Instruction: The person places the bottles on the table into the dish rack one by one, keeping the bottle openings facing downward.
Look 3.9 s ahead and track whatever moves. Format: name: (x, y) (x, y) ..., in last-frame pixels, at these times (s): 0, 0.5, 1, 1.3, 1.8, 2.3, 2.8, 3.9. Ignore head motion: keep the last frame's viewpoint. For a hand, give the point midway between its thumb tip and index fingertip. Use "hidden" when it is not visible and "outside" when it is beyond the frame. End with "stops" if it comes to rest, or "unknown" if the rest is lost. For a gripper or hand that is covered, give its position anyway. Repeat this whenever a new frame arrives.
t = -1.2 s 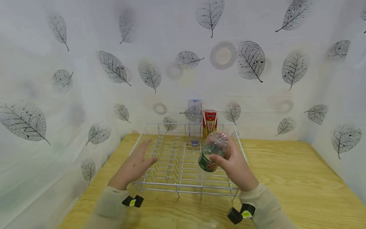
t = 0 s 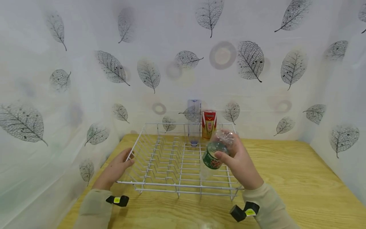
clear plastic bottle with green label: (216, 155) (220, 151) (232, 140) (234, 132) (229, 125) (229, 123) (225, 122) (223, 120)
right hand: (217, 141) (224, 137) (237, 127) (239, 117) (233, 109) (232, 107) (229, 108) (231, 110)

